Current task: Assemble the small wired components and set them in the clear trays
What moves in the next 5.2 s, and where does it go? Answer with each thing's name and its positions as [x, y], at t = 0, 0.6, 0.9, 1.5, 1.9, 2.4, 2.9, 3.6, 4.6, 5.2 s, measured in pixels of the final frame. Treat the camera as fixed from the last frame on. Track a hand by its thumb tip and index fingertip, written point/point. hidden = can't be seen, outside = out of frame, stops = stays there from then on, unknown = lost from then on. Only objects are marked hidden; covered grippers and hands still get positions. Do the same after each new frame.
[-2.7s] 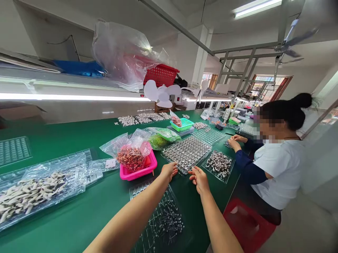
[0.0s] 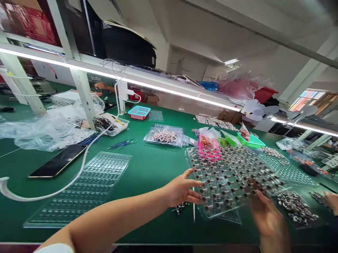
clear tray filled with beige housings: [232, 178] [161, 173] [165, 169] [164, 161] stops
left hand: [202, 183]/[195, 170] [130, 175]/[130, 165] [135, 168]/[135, 162] [139, 157]/[139, 157] unknown
right hand: [258, 193]/[257, 185] [178, 179]/[186, 175] [178, 178]/[185, 176] [184, 178]/[187, 176] [185, 182]/[187, 179] [181, 185]/[182, 180] unknown

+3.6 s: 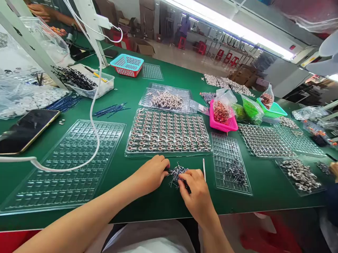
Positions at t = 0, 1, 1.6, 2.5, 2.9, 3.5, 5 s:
tiny wired component: hidden [175, 176] [178, 177] [177, 180] [178, 192] [191, 183] [191, 178]
left hand: [165, 171]/[168, 171] [172, 174]/[175, 177] [178, 176]/[176, 181] [179, 180]/[173, 182] [173, 190]/[167, 192] [170, 149]/[166, 153] [182, 173]/[182, 171]
right hand: [182, 182]/[177, 178] [179, 179]/[174, 177] [184, 181]/[181, 175] [183, 183]/[181, 181] [189, 193]/[187, 193] [193, 186]/[192, 187] [194, 181]/[192, 181]

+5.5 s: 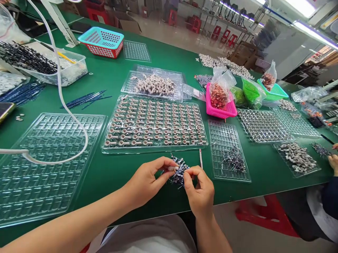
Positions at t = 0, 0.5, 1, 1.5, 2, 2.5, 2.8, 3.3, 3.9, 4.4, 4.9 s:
small beige plastic housing: [172, 169] [175, 172] [175, 173] [177, 174] [177, 176] [179, 175] [181, 172] [177, 174] [41, 154] [64, 156] [64, 156]
left hand: [174, 171]/[177, 168] [172, 173]/[178, 170] [172, 173]/[179, 172] [172, 174]/[179, 171] [172, 177]/[180, 174] [175, 180]/[181, 172] [175, 177]/[177, 175] [171, 177]/[172, 180] [42, 155]/[48, 161] [124, 143]/[129, 142] [133, 141]/[135, 145]
right hand: [188, 175]/[185, 177] [185, 176]/[183, 178] [183, 176]/[179, 175] [183, 179]/[180, 176] [182, 179]/[180, 177] [186, 177]/[184, 181] [188, 176]/[186, 180] [187, 176]/[184, 181] [183, 183]/[181, 178] [183, 182]/[179, 179] [184, 181]/[179, 182]

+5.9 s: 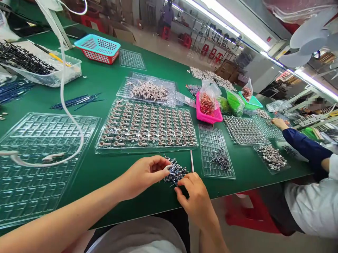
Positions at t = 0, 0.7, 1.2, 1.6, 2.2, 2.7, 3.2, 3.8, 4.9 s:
small beige plastic housing: [168, 167] [153, 163] [156, 170] [155, 169] [152, 168] [157, 167] [161, 169] [161, 169] [163, 168]
tiny wired component: hidden [169, 177] [167, 175] [166, 176] [173, 181] [177, 177] [176, 178] [176, 175] [174, 176]
left hand: [172, 171]/[172, 169] [158, 166]/[160, 170] [167, 174]/[161, 180] [168, 172]/[161, 180] [163, 170]/[157, 177] [161, 168]/[159, 176] [164, 170]/[169, 168] [164, 171]/[165, 172] [165, 171]/[167, 168]
right hand: [180, 188]/[178, 188] [176, 181]/[173, 180] [172, 180]/[170, 174] [172, 180]/[170, 179] [177, 177]/[176, 180] [181, 176]/[180, 176] [179, 177]/[178, 177] stops

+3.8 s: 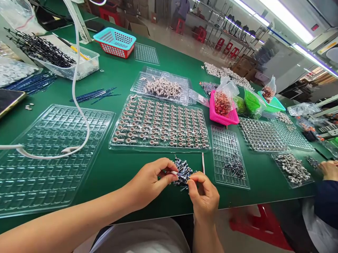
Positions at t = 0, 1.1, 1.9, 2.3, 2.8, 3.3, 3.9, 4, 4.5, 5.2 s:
small beige plastic housing: [173, 173] [175, 171] [180, 176] [179, 177] [181, 178] [181, 180] [181, 181] [180, 180] [72, 154] [71, 153]
left hand: [176, 175]/[177, 175] [177, 175]/[179, 171] [177, 178]/[179, 175] [177, 178]/[179, 174] [177, 181]/[180, 176] [179, 183]/[181, 179] [180, 186]/[182, 182] [179, 185]/[182, 181] [80, 155]/[76, 150] [154, 142]/[153, 144]
right hand: [190, 182]/[189, 183] [189, 183]/[190, 182] [186, 181]/[185, 184] [185, 182]/[183, 181] [186, 185]/[185, 181] [185, 185]/[185, 181] [184, 185]/[184, 182] [184, 186]/[184, 180] [186, 187]/[184, 180] [187, 185]/[183, 180]

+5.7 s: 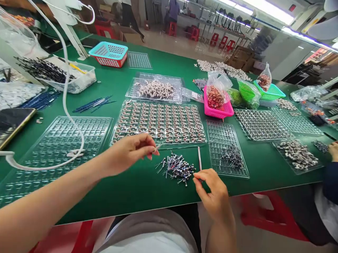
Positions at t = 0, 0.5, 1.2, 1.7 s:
small beige plastic housing: [157, 148] [170, 166] [163, 168] [162, 167]
left hand: [157, 147]/[154, 150] [174, 168]/[177, 165] [173, 171]/[169, 177] [173, 171]/[168, 179]
right hand: [197, 180]/[193, 178] [188, 178]/[185, 180] [182, 180]/[178, 177] [180, 180]/[177, 177]

